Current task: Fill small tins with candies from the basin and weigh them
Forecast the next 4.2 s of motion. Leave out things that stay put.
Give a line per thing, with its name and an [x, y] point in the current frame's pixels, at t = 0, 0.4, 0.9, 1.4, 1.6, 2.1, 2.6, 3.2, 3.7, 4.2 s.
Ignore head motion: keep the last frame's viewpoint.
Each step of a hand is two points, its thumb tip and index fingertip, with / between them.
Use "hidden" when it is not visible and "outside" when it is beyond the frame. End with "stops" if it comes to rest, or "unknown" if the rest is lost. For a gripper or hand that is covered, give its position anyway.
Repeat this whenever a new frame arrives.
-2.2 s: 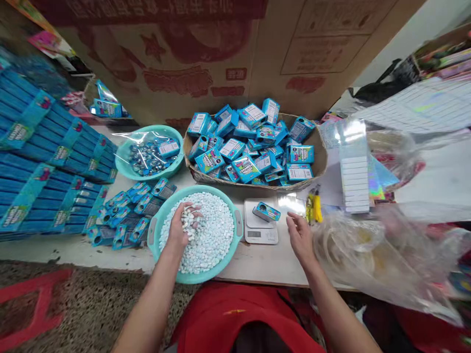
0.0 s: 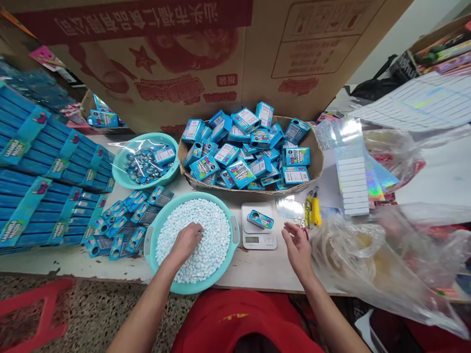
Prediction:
left hand: [200, 234]/[205, 233] [186, 224]/[187, 222] [236, 225]/[237, 227] [255, 212]/[262, 215] [235, 211]/[236, 211] [206, 235]/[205, 233] [199, 234]/[203, 230] [233, 219]/[232, 223] [256, 214]/[264, 215] [237, 214]/[236, 213]
right hand: [284, 230]/[286, 224] [289, 239]/[288, 235] [286, 241]/[285, 238] [298, 248]/[295, 244] [297, 248]/[295, 245] [284, 248]/[283, 245] [282, 251]/[282, 248] [284, 248]/[283, 246] [288, 254]/[286, 250] [308, 272]/[304, 262]

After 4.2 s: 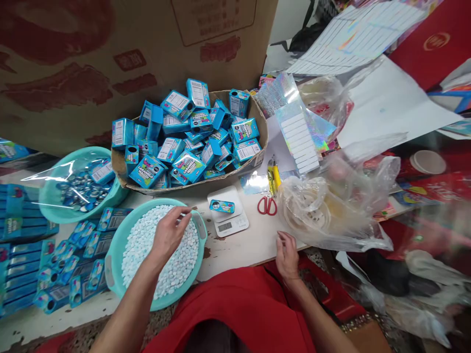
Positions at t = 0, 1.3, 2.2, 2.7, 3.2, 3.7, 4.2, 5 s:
small blue candy tin: [222, 206] [222, 206] [222, 206] [222, 206] [222, 206] [222, 206] [222, 206] [71, 340]
left hand: [190, 214]/[192, 213] [209, 207]/[214, 204] [172, 230]/[176, 227] [167, 238]/[171, 238] [201, 211]/[204, 203] [172, 237]/[173, 231] [171, 238]/[173, 231] [84, 334]/[83, 323]
right hand: [279, 240]/[276, 232] [266, 242]/[266, 239] [261, 244]/[262, 241] [261, 245]/[261, 242] [261, 243]/[262, 240] [255, 242]/[257, 239] [232, 225]/[244, 206] [172, 233]/[175, 218]

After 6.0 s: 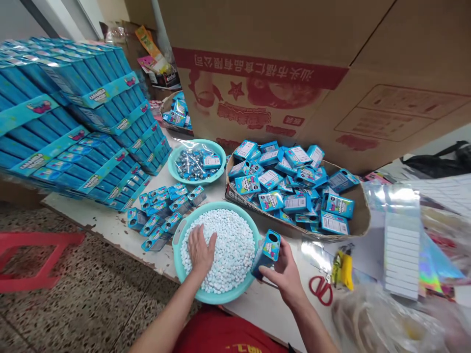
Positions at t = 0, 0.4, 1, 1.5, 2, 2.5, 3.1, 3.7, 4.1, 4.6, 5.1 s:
small blue candy tin: [267, 254] [265, 270] [243, 255] [236, 251] [239, 247] [238, 245] [239, 246] [244, 242] [261, 251] [258, 253] [233, 252]
left hand: [214, 234]/[205, 224] [228, 225]/[224, 229] [225, 219]/[225, 222] [227, 214]/[226, 220] [229, 209]/[227, 213] [227, 206]/[230, 217] [228, 206]/[232, 216] [230, 204]/[235, 213] [225, 219]/[227, 221] [225, 229]/[222, 235] [218, 215]/[219, 222]
right hand: [262, 265]/[272, 235] [265, 262]/[262, 251] [239, 260]/[242, 248] [235, 256]/[232, 243] [235, 252]/[234, 238] [233, 250]/[234, 237] [234, 248]/[235, 235] [234, 246]/[239, 232] [256, 258]/[261, 241] [252, 256]/[257, 244] [232, 256]/[234, 243]

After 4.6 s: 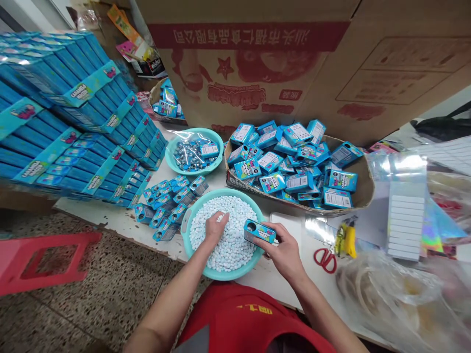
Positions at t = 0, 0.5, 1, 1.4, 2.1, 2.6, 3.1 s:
small blue candy tin: [261, 233] [237, 234] [236, 230] [237, 227] [237, 229] [246, 231] [296, 231]
left hand: [228, 215]/[226, 221] [218, 202]/[220, 208] [223, 197]/[222, 204] [227, 198]/[223, 199] [222, 194]/[223, 205] [219, 191]/[222, 202] [239, 212]/[236, 203]
right hand: [255, 236]/[259, 225] [236, 238]/[236, 227] [235, 233]/[235, 222] [235, 233]/[235, 222] [235, 231]/[235, 219] [243, 238]/[248, 225] [297, 232]/[302, 226]

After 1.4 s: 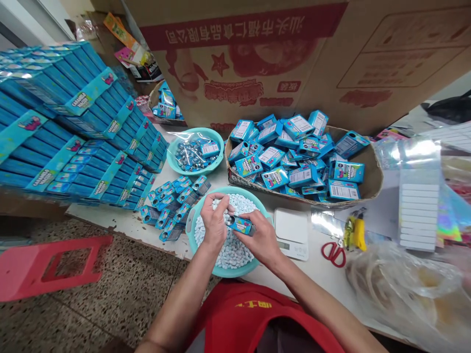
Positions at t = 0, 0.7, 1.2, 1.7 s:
small blue candy tin: [240, 225] [240, 226] [249, 228] [301, 227]
left hand: [228, 196]/[224, 198] [223, 192]/[225, 203] [219, 189]/[223, 200] [242, 210]/[239, 201]
right hand: [238, 230]/[237, 220] [238, 228]/[237, 217] [246, 235]/[251, 222] [302, 228]/[307, 221]

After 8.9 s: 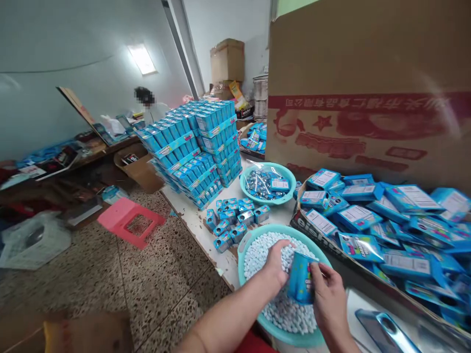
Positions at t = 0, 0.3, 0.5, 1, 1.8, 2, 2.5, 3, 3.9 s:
small blue candy tin: [302, 277] [309, 282] [314, 282] [305, 272] [306, 269] [307, 270] [310, 274] [333, 284] [317, 281]
right hand: [311, 260]/[315, 260] [307, 268]/[308, 261] [305, 276]/[311, 267] [301, 274]/[303, 263] [299, 273]/[302, 262] [299, 271]/[302, 259] [301, 270]/[303, 261] [327, 284]/[331, 273] [313, 283]/[316, 274]

